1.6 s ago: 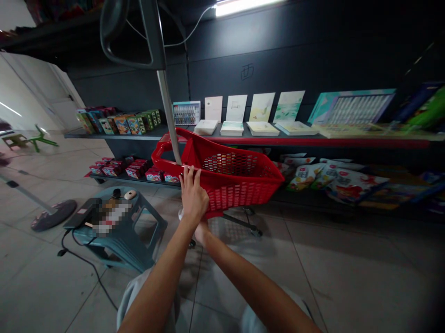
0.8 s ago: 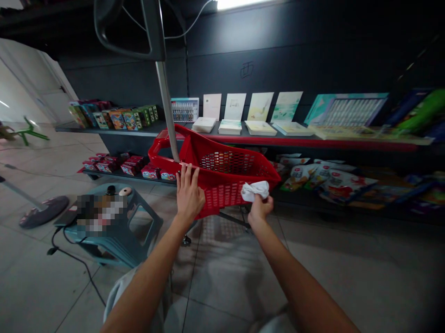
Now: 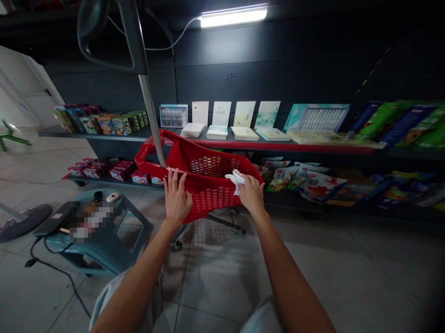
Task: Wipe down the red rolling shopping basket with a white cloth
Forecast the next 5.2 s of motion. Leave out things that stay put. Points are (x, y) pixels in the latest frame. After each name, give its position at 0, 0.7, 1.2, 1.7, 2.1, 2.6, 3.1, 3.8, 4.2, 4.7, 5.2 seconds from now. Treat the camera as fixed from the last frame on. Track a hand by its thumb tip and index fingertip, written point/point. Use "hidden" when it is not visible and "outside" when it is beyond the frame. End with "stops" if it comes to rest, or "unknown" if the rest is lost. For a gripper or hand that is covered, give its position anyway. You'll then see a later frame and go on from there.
red rolling shopping basket: (207, 181) (207, 184) (207, 185) (206, 194) (207, 200) (206, 201) (207, 201) (211, 204) (215, 206) (219, 200) (218, 194)
white cloth: (236, 180) (242, 188) (249, 197) (244, 223) (221, 241) (224, 241) (255, 218) (245, 194) (238, 188) (245, 182) (243, 179)
left hand: (185, 193)/(187, 173) (183, 196)/(182, 175) (178, 197)/(178, 176) (169, 197)/(165, 172) (210, 216)/(202, 195) (208, 216)/(206, 223) (206, 217)/(204, 226) (192, 215)/(191, 222) (196, 202)/(198, 206) (192, 195)/(196, 187) (191, 190)/(195, 179)
right hand: (242, 184)/(239, 176) (249, 191)/(245, 184) (257, 199)/(251, 192) (249, 220)/(245, 219) (226, 235)/(221, 234) (234, 248)/(228, 241) (270, 223)/(258, 213) (255, 196)/(250, 191) (246, 189)/(243, 184) (250, 184)/(251, 182) (248, 181)/(248, 178)

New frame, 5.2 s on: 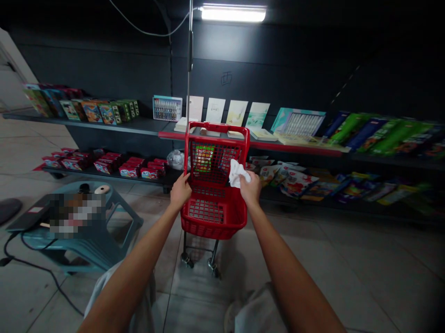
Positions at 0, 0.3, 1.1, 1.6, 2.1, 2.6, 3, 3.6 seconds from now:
white cloth: (238, 174) (237, 172) (239, 133) (227, 135) (225, 135) (201, 135) (218, 137) (202, 144)
right hand: (242, 175)/(242, 173) (241, 174)/(241, 171) (242, 139)/(242, 132) (225, 140)/(221, 134) (226, 140)/(225, 133) (204, 145)/(199, 137) (222, 138)/(224, 135) (205, 150)/(201, 148)

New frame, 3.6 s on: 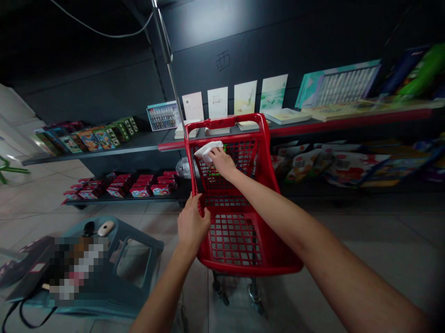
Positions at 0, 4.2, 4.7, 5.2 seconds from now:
red rolling shopping basket: (236, 203) (247, 204) (234, 208) (236, 212)
white cloth: (208, 151) hidden hidden (226, 247)
left hand: (204, 209)/(201, 194) (214, 209)/(213, 194) (200, 208)/(202, 196) (192, 210)/(190, 194)

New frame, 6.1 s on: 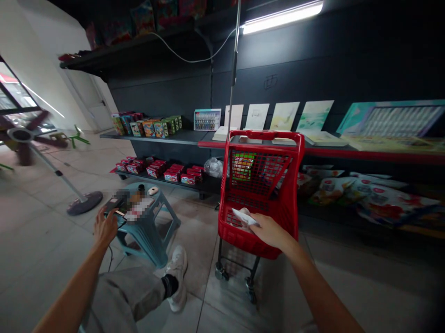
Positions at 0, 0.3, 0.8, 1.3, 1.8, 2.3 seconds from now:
left hand: (114, 216)/(116, 209) (118, 219)/(119, 210) (119, 220)/(122, 211) (118, 220)/(121, 210) (119, 217)/(121, 207) (190, 200)/(194, 190)

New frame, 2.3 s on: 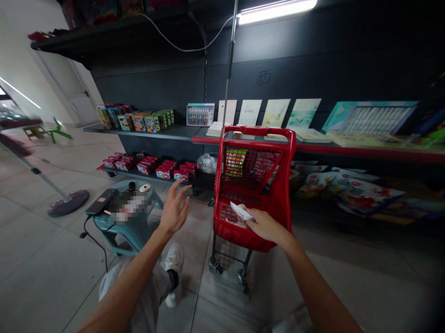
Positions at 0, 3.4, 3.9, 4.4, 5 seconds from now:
white cloth: hidden (246, 175) (239, 189) (231, 206) (232, 193)
left hand: (186, 198)/(190, 187) (264, 235)/(253, 230) (270, 238)/(253, 231) (267, 237)/(252, 231) (267, 232)/(260, 229)

